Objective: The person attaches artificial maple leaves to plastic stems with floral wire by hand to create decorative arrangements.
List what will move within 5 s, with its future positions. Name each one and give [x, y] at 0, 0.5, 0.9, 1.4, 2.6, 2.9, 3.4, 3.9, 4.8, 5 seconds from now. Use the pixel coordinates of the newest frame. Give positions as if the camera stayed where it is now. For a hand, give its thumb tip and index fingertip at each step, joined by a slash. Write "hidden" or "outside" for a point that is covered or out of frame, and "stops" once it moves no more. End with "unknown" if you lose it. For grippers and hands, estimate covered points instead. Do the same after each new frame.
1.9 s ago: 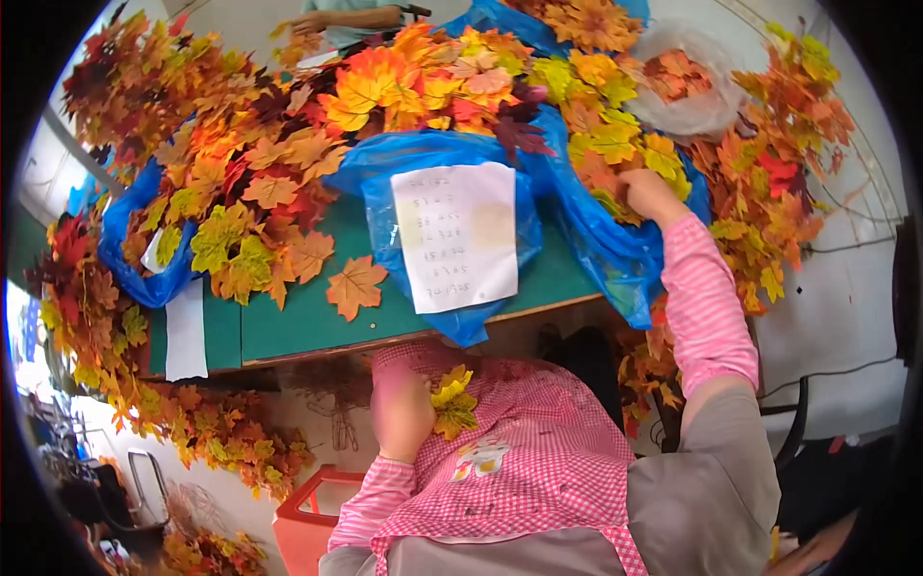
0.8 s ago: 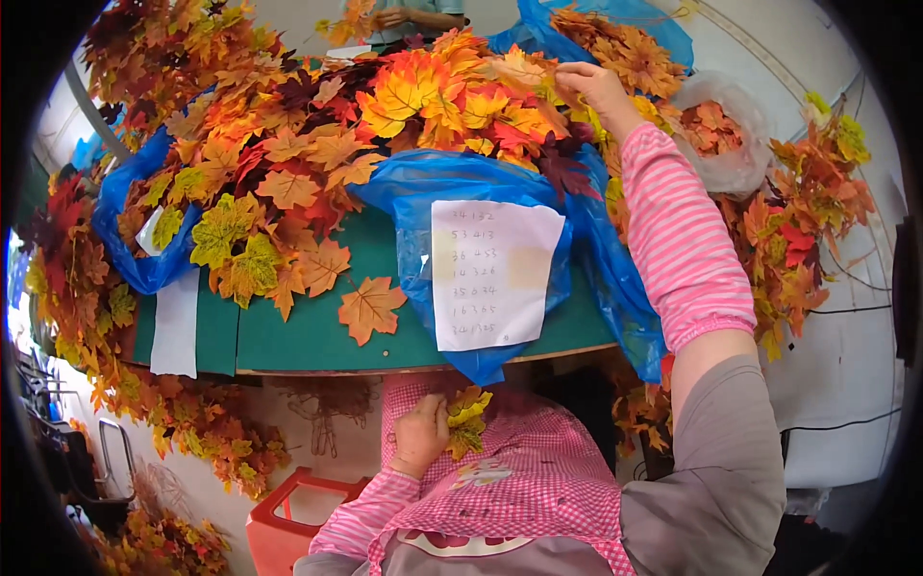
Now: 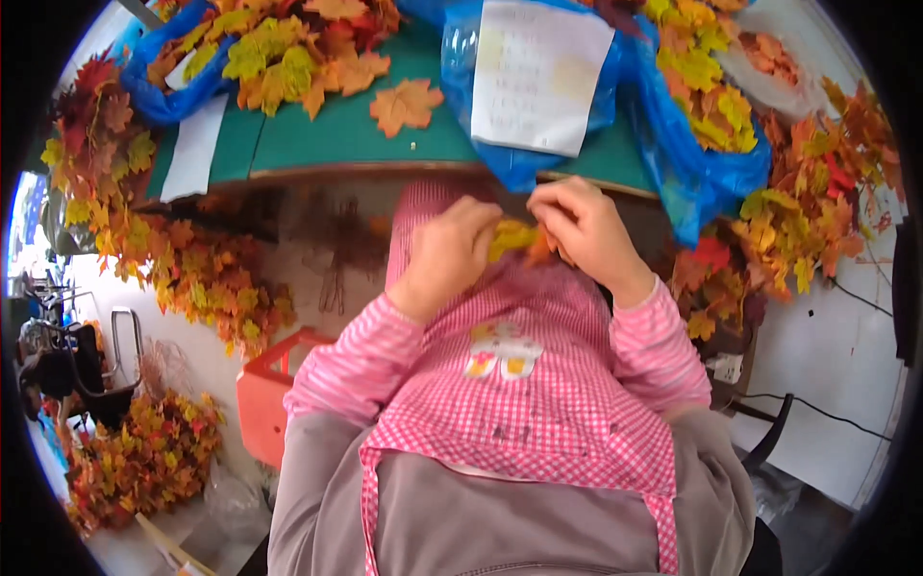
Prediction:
plastic stem with artificial maple leaves: [508, 239] [500, 269] [499, 263] [501, 274] [462, 221] [465, 233] [337, 222] [431, 228] [473, 241] [475, 253]
pale orange maple leaf: [542, 245] [527, 255] [526, 249] [515, 266] [487, 264] [471, 279] [377, 254] [457, 273] hidden hidden
salmon orange maple leaf: hidden hidden hidden hidden hidden hidden [750, 114] [707, 107] [575, 297] [550, 292]
left hand: [487, 226]/[493, 214] [496, 227]/[497, 220] [498, 226]/[498, 219] [491, 242]/[496, 233] [469, 242]/[471, 226] [470, 250]/[476, 251] [367, 230]/[377, 217] [450, 241]/[460, 239] [514, 293]/[522, 278] [507, 282]/[513, 273]
right hand: [546, 204]/[543, 201] [527, 214]/[521, 212] [526, 216]/[522, 210] [514, 236]/[510, 230] [513, 241]/[511, 231] [502, 256]/[499, 244] [526, 262]/[523, 240] [696, 120]/[693, 111] [541, 257]/[545, 248] [540, 228]/[534, 229]

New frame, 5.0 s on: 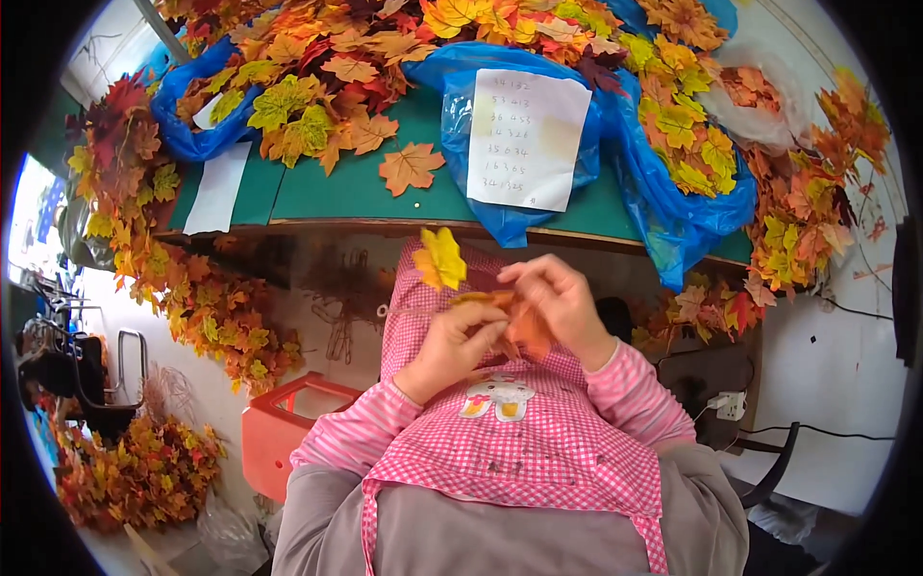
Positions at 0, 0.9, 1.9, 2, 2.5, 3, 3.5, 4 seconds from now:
plastic stem with artificial maple leaves: [470, 300] [455, 270] [455, 278] [456, 276] [437, 282] [414, 273] [445, 313] [443, 331]
pale orange maple leaf: hidden [483, 325] [461, 273] [463, 272] [448, 260] [404, 238] [431, 283] hidden
salmon orange maple leaf: [528, 328] [502, 307] [496, 324] [492, 323] [470, 337] [444, 323] [468, 341] [458, 353]
left hand: [500, 326]/[506, 318] [482, 288]/[488, 288] [477, 300]/[477, 294] [475, 299]/[475, 294] [458, 298]/[465, 281] [441, 294]/[433, 276] [475, 299]/[477, 288] [459, 292]/[460, 293]
right hand: [528, 275]/[523, 276] [505, 274]/[502, 268] [489, 295]/[487, 288] [486, 294]/[484, 287] [499, 299]/[492, 292] [498, 277]/[494, 274] [496, 295]/[494, 286] [475, 345]/[471, 335]

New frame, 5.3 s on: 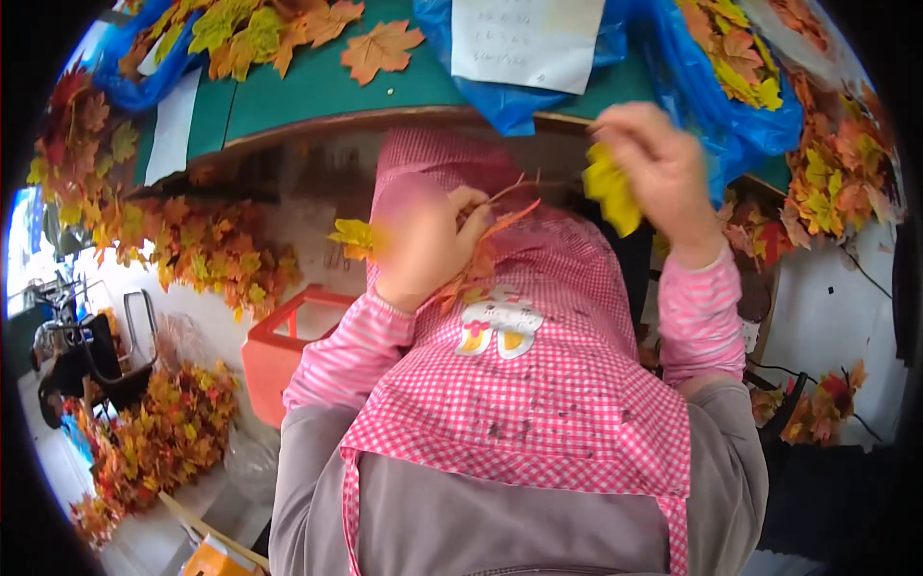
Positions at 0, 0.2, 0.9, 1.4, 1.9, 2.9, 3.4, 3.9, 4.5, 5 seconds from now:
plastic stem with artificial maple leaves: [461, 238] [458, 241] [457, 242] [456, 239] [455, 243] [445, 243] [421, 194] [420, 208] [416, 219] [418, 209]
pale orange maple leaf: hidden hidden hidden hidden hidden hidden [346, 180] [372, 164] hidden hidden
yellow-green maple leaf: [611, 189] [520, 244] [519, 241] [516, 243] [513, 245] [497, 244] [484, 207] [480, 242] [479, 222] [490, 220]
left hand: [485, 213]/[484, 205] [480, 211]/[482, 205] [480, 211]/[483, 204] [479, 209]/[480, 203] [479, 215]/[482, 208] [463, 214]/[467, 203] [433, 181]/[442, 158] [479, 190]/[477, 181] [459, 197]/[460, 192] [469, 199]/[470, 192]
right hand: [610, 139]/[609, 127] [513, 205]/[510, 195] [511, 203]/[506, 194] unknown

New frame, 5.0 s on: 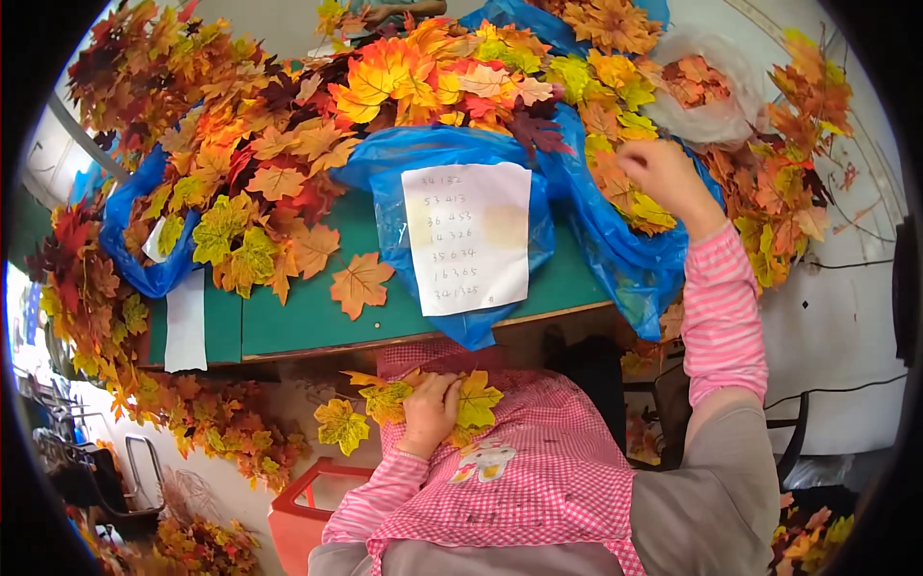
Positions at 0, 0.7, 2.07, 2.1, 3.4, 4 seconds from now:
right hand: [623, 163]/[624, 161] [664, 227]/[667, 206] [654, 189]/[653, 159] [653, 195]/[650, 165] [650, 151]/[650, 150] [672, 172]/[670, 168]

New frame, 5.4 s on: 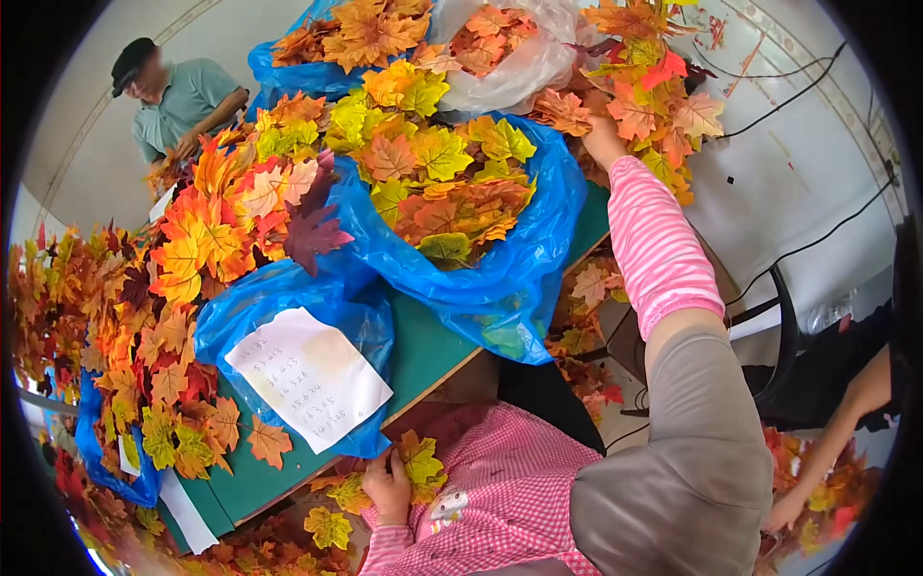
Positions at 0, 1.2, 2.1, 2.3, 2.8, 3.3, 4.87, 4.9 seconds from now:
plastic stem with artificial maple leaves: [381, 481] [381, 483] [379, 485] [374, 489] [383, 492] [387, 494] [384, 509] [381, 507]
yellow-green maple leaf: [421, 461] [420, 463] [422, 462] [416, 462] [429, 465] [416, 461] [386, 478] [380, 476]
bunch of orange maple leaves: [565, 111] [536, 89] [531, 122] [521, 134] stops
orange maple leaf: hidden hidden [512, 105] [509, 104] [490, 60] [439, 465] [421, 511] [417, 512]
left hand: [396, 453]/[393, 446] [396, 455]/[393, 451] [395, 458]/[392, 454] [392, 461]/[389, 457] [404, 460]/[400, 458] [394, 457]/[392, 450] [389, 494]/[388, 487] [388, 495]/[385, 488]
right hand: [585, 129]/[580, 114] [558, 85]/[551, 79] [488, 135]/[491, 127] [489, 133]/[493, 126] [497, 74]/[499, 78] [414, 453]/[411, 447] [413, 466]/[408, 464] [410, 468]/[406, 466]

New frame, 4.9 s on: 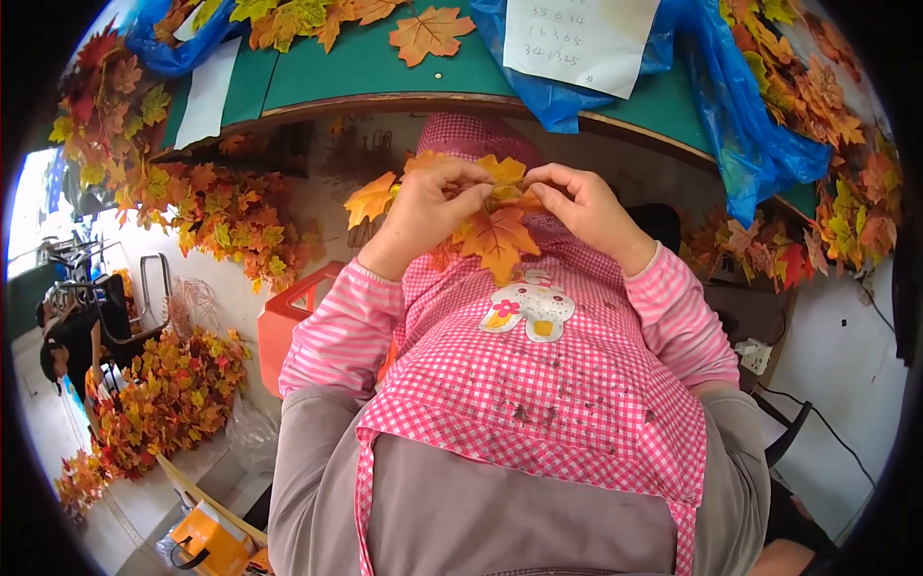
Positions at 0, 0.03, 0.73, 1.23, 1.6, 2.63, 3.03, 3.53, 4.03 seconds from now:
plastic stem with artificial maple leaves: [461, 204] [461, 200] [436, 196] [437, 196] [442, 197] [450, 176] [448, 187] [448, 176] [440, 183]
yellow-green maple leaf: [500, 174] [499, 167] [482, 162] [472, 159] [479, 161] [474, 135] [474, 139] [479, 133] [467, 148]
orange maple leaf: [498, 239] [493, 237] [486, 232] [485, 232] [497, 235] [521, 223] [517, 231] [518, 233] [507, 233]
dark burgundy maple leaf: hidden hidden hidden hidden hidden [592, 198] [564, 208] [549, 195] [526, 204]
left hand: [489, 192]/[491, 186] [487, 191]/[489, 183] [507, 184]/[505, 182] [495, 183]/[495, 182] [501, 184]/[500, 184] [526, 163]/[526, 155] [521, 166]/[522, 158] [522, 168]/[524, 160] [509, 173]/[512, 178]
right hand: [542, 187]/[534, 182] [538, 186]/[531, 183] [527, 186]/[524, 178] [648, 150]/[637, 143] [735, 31]/[729, 30] [585, 146]/[577, 134] [557, 157]/[546, 146] [556, 161]/[540, 146] [529, 182]/[521, 166]

